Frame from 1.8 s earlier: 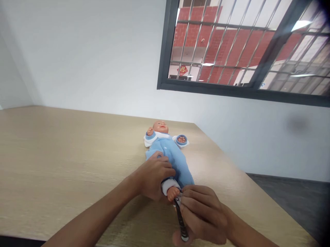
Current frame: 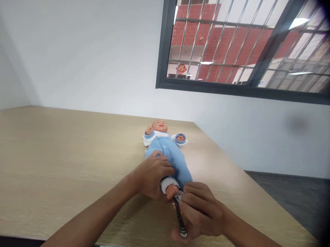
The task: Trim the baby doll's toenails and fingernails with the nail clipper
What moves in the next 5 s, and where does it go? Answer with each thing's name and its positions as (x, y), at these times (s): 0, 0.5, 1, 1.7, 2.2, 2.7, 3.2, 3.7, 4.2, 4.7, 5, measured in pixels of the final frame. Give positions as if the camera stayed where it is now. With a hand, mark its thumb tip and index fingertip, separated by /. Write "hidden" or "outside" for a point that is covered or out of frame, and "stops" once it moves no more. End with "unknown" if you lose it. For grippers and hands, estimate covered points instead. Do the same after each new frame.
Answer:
right hand: (178, 233)/(179, 209) (183, 235)/(181, 207) (177, 229)/(179, 209) (170, 227)/(181, 208) (167, 233)/(180, 213) (168, 234)/(178, 213) (177, 234)/(181, 207) (171, 222)/(175, 207) (171, 224)/(173, 209) (165, 223)/(172, 211) (166, 222)/(172, 211)

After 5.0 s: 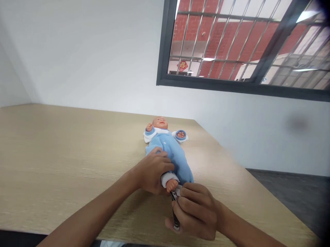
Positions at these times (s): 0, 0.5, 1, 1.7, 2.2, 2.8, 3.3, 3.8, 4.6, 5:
metal nail clipper: (175, 207) (176, 207) (177, 206) (178, 201) (173, 197) (169, 198) stops
left hand: (170, 191)/(166, 176) (171, 192)/(166, 176) (170, 193)/(167, 176) (171, 193)/(166, 176) (167, 189)/(163, 177) (164, 187)/(163, 176) stops
right hand: (167, 218)/(173, 207) (166, 217)/(173, 207) (172, 219)/(175, 205) (178, 209)/(173, 208) (173, 212)/(169, 209) (169, 201)/(170, 212) (168, 204)/(169, 213) (170, 205)/(170, 215) stops

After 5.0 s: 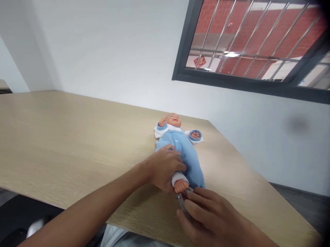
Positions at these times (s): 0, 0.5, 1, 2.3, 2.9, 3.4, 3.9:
baby doll in blue outfit: (178, 147) (178, 147) (178, 147) (162, 139) (164, 140) (165, 152) (164, 151)
metal nail clipper: (183, 202) (182, 202) (182, 201) (191, 203) (194, 206) (213, 185) (194, 179)
left hand: (175, 187)/(175, 176) (175, 187)/(175, 176) (174, 188)/(175, 176) (164, 179)/(163, 168) (163, 184)/(162, 171) (182, 219)/(170, 189) (183, 213)/(174, 190)
right hand: (185, 209)/(184, 218) (185, 209)/(185, 218) (184, 209)/(187, 218) (189, 230)/(180, 200) (189, 228)/(184, 200) (211, 199)/(207, 186) (188, 195)/(187, 182)

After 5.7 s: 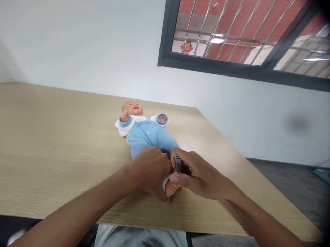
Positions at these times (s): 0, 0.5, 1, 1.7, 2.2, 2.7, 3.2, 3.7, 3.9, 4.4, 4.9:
metal nail clipper: (178, 165) (177, 165) (172, 165) (177, 165) (183, 166) (186, 170) (188, 171) (187, 168) (187, 169) (187, 166) (184, 168)
left hand: (170, 198)/(164, 179) (162, 189)/(164, 164) (165, 191)/(163, 167) (168, 190)/(168, 167) (167, 192)/(164, 164) (166, 188)/(164, 162) (167, 190)/(164, 163) (167, 185)/(165, 164) (167, 185)/(164, 164) (164, 192)/(166, 164) (164, 191)/(164, 164)
right hand: (168, 178)/(180, 171) (169, 180)/(180, 171) (161, 170)/(173, 170) (170, 180)/(178, 171) (172, 180)/(181, 172) (179, 180)/(184, 179) (179, 180)/(183, 180) (176, 186)/(183, 177) (178, 179)/(184, 179) (180, 179)/(183, 173) (178, 182)/(182, 174)

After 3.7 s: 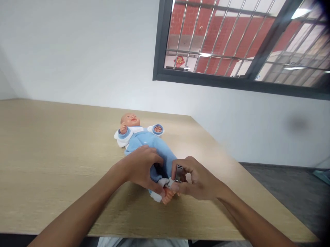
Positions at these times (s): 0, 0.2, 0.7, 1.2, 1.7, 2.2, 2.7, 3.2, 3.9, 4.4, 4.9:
baby doll in blue outfit: (147, 149) (148, 149) (147, 149) (147, 149) (147, 149) (147, 149) (142, 144) (139, 143) stops
metal nail clipper: (179, 174) (179, 175) (178, 172) (176, 175) (176, 174) (176, 174) (177, 169) (177, 181) (175, 187) stops
left hand: (163, 193)/(161, 172) (163, 193)/(160, 172) (160, 200)/(162, 172) (161, 199)/(160, 172) (160, 200)/(160, 173) (160, 200)/(160, 174) (156, 186)/(153, 162) (156, 182)/(151, 160) (155, 179)/(151, 162) stops
right hand: (170, 191)/(176, 183) (171, 185)/(177, 185) (173, 185)/(176, 180) (171, 188)/(175, 180) (170, 180)/(174, 180) (171, 190)/(175, 181) (177, 180)/(175, 172) (178, 186)/(180, 174) (173, 189)/(186, 194) (172, 188)/(184, 191) (172, 189)/(184, 191)

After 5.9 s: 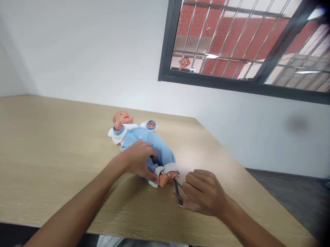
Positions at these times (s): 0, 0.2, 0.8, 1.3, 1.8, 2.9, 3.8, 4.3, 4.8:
right hand: (176, 189)/(190, 196) (175, 189)/(188, 195) (176, 189)/(189, 196) (175, 190)/(188, 194) (177, 188)/(188, 195) (175, 190)/(187, 194) (176, 189)/(187, 193) (174, 192)/(185, 192) (180, 191)/(183, 184)

